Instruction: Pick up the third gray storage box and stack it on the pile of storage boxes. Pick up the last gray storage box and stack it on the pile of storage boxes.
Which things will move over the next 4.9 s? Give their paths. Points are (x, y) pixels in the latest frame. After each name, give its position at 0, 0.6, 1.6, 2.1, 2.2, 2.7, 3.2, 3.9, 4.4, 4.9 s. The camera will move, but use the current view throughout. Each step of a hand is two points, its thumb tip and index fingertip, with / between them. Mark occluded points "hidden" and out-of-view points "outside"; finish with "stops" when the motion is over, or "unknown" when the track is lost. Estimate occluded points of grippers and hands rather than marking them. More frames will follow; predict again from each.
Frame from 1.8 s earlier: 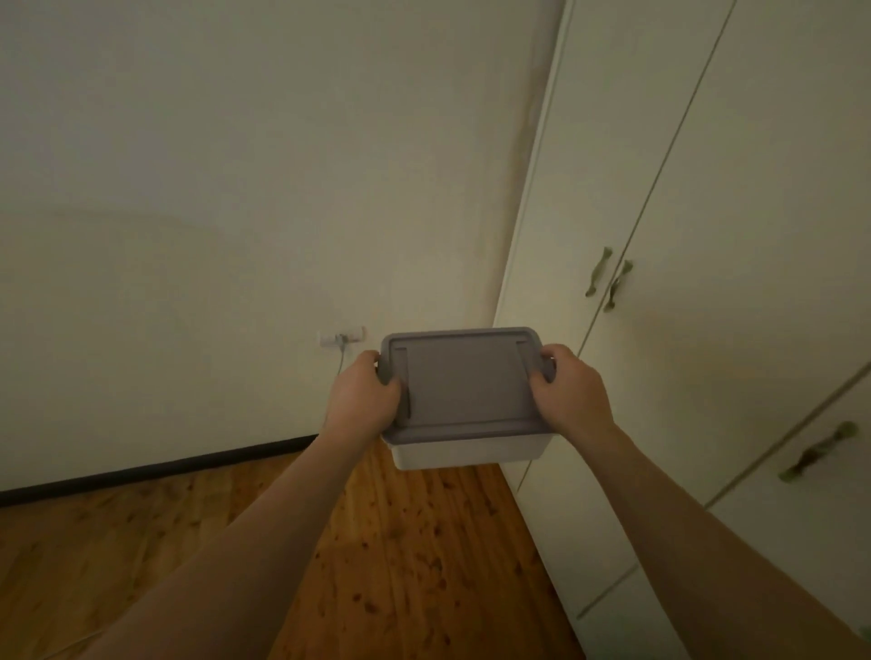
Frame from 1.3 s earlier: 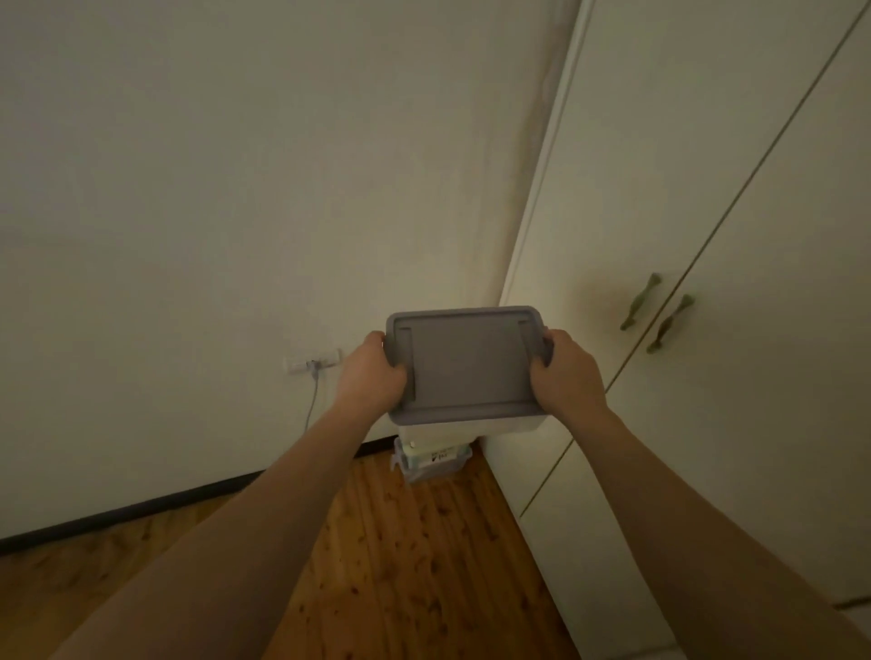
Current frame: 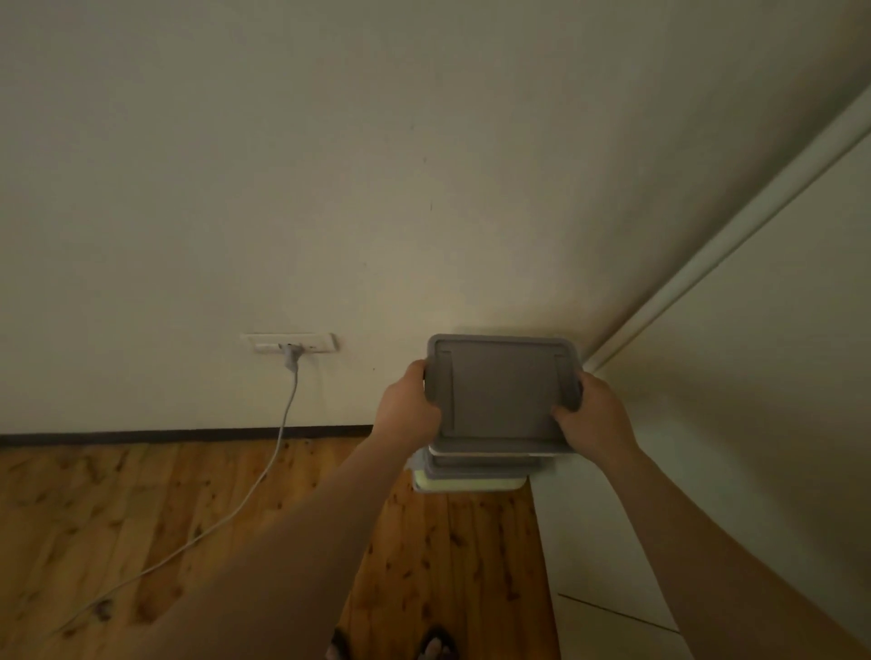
white storage box with gray lid: (502, 395) (495, 414) (491, 422) (493, 417) (494, 417) (484, 423) stops
left hand: (431, 403)/(430, 364) (432, 423)/(432, 386) (437, 435)/(435, 396) (440, 405)/(434, 382) (438, 404)/(432, 380) (428, 399)/(413, 360) (308, 636)/(330, 501) unknown
right hand: (548, 405)/(562, 374) (529, 421)/(550, 389) (526, 426)/(551, 396) (548, 420)/(553, 409) (560, 416)/(565, 410) (598, 414)/(611, 412) outside unknown

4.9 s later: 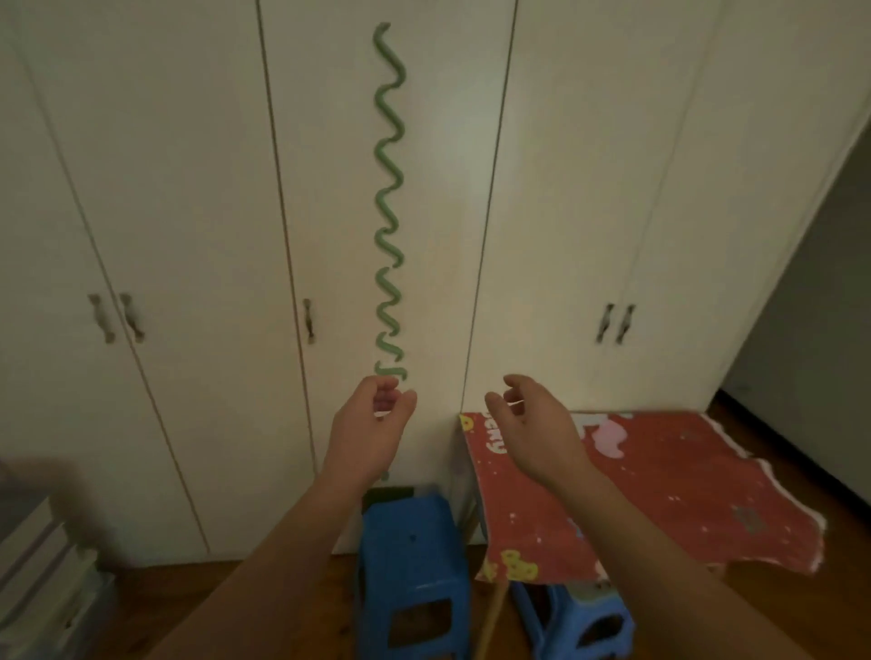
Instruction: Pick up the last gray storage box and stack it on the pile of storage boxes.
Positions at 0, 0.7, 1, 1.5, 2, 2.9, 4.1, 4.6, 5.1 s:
left hand: (410, 388)/(399, 378) outside outside outside outside outside (747, 353)/(736, 356) (705, 365)/(705, 366) (664, 413)/(660, 414)
right hand: (492, 389)/(506, 370) outside outside outside outside outside (782, 349)/(778, 351) (738, 365)/(736, 370) (694, 419)/(695, 423)

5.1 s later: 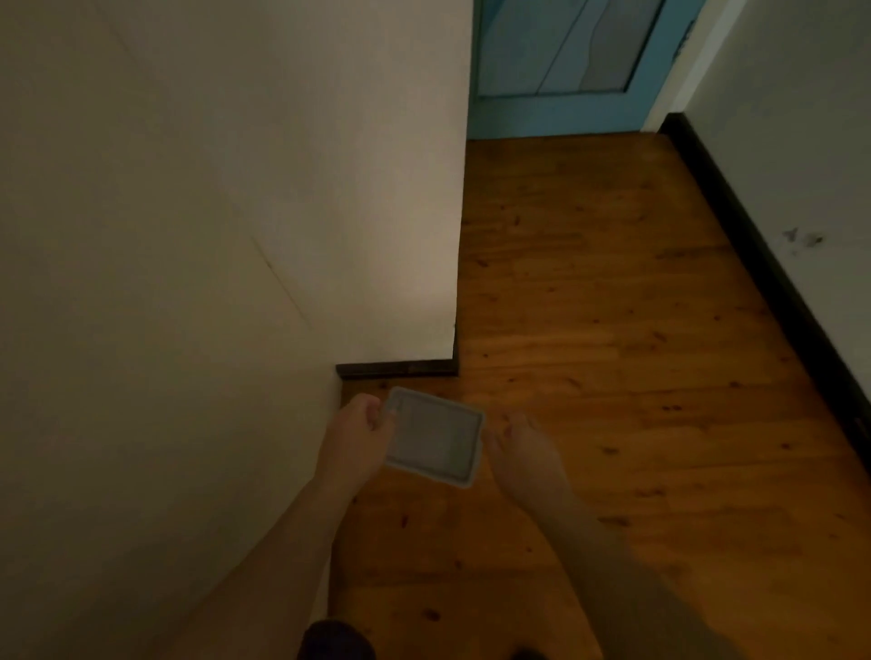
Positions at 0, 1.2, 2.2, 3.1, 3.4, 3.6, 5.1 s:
white storage box with gray lid: (431, 437) (436, 441) (492, 407) hidden hidden hidden hidden
left hand: (391, 408)/(383, 407) (412, 422)/(391, 401) (424, 382)/(373, 339) unknown
right hand: (489, 424)/(499, 426) (467, 442)/(482, 430) (585, 390)/(614, 344) unknown

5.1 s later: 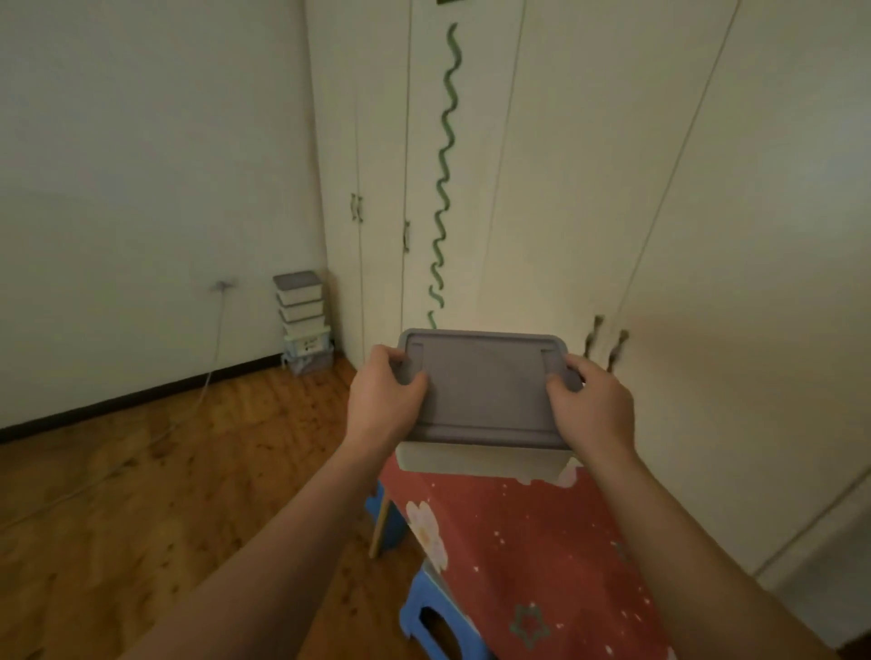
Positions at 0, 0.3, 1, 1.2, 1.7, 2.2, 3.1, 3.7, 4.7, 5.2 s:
white storage box with gray lid: (486, 396) (397, 352) (216, 306) (194, 292) (209, 260) (235, 226) (254, 201) (277, 201) (282, 231) (287, 249)
left hand: (424, 367)/(404, 353) (338, 332)/(320, 322) (156, 291)/(141, 284) (135, 275)/(122, 269) (166, 246)/(155, 242) (200, 216)/(191, 212) (229, 194)/(222, 189) (260, 200)/(253, 197) (263, 228)/(262, 227) (268, 247)/(268, 245)
right hand: (555, 371)/(566, 350) (455, 323)/(467, 305) (266, 280)/(285, 266) (241, 266)/(261, 252) (247, 239)/(254, 235) (266, 212)/(268, 209) (274, 194)/(284, 188) (296, 198)/(298, 195) (296, 231)/(302, 225) (302, 250)/(306, 245)

